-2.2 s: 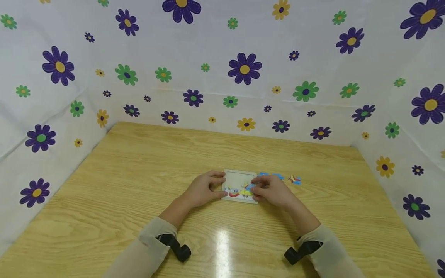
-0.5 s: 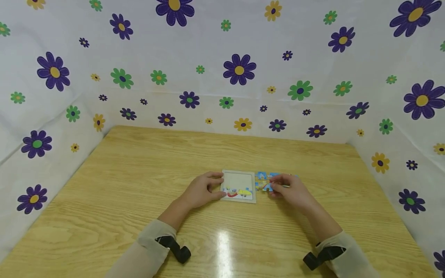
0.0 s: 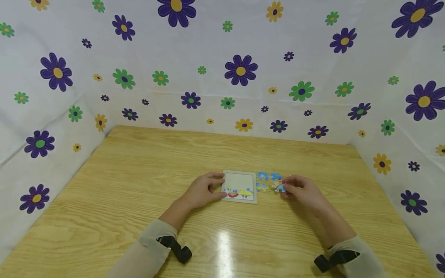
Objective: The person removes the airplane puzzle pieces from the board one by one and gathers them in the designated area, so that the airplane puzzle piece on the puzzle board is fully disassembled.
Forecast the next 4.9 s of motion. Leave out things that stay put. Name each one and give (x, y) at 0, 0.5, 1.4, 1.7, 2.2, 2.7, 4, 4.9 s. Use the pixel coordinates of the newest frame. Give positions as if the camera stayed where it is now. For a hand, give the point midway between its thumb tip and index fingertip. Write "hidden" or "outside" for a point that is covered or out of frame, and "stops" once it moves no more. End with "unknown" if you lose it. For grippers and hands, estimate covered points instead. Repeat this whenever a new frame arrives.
blue and yellow edge puzzle piece: (279, 188) (289, 187) (294, 189) (293, 190) (294, 189) hidden hidden (296, 191)
right hand: (283, 182) (291, 184) (295, 186) (295, 187) (295, 187) (289, 184) (259, 186) (238, 184)

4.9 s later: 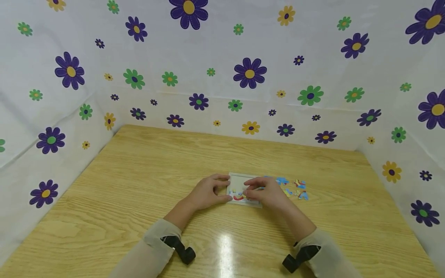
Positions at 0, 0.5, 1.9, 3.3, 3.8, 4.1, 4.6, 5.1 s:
white and red corner puzzle piece: (236, 196) (235, 196) (246, 197) (268, 204) stops
right hand: (244, 187) (236, 190) (248, 192) (268, 200) (267, 201) (267, 201) (265, 196) (250, 193)

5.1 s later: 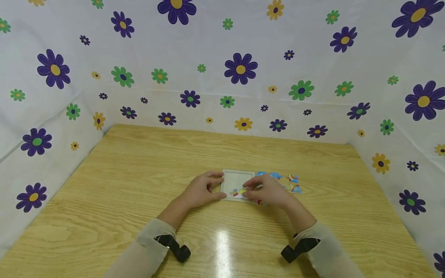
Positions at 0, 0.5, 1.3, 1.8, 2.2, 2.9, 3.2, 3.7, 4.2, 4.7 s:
white, red and yellow edge puzzle piece: (238, 193) (237, 193) (243, 194) (251, 194) (260, 194) (273, 197) (280, 199) (281, 200) stops
right hand: (244, 189) (242, 191) (248, 190) (256, 190) (264, 191) (276, 193) (282, 194) (281, 197) (281, 195) (267, 189)

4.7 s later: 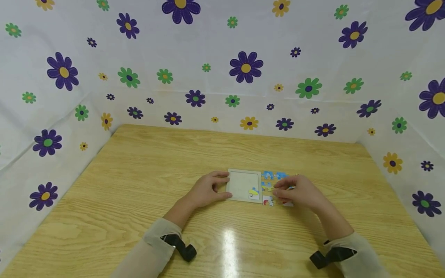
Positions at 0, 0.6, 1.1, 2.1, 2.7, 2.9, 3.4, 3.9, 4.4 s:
white and yellow corner puzzle piece: (254, 194) (254, 194) (253, 194) (250, 193) (255, 192) (260, 195) (274, 195) (287, 195) (300, 197)
right hand: (273, 189) (254, 188) (250, 189) (253, 192) (256, 187) (261, 189) (276, 190) (289, 192) (302, 194)

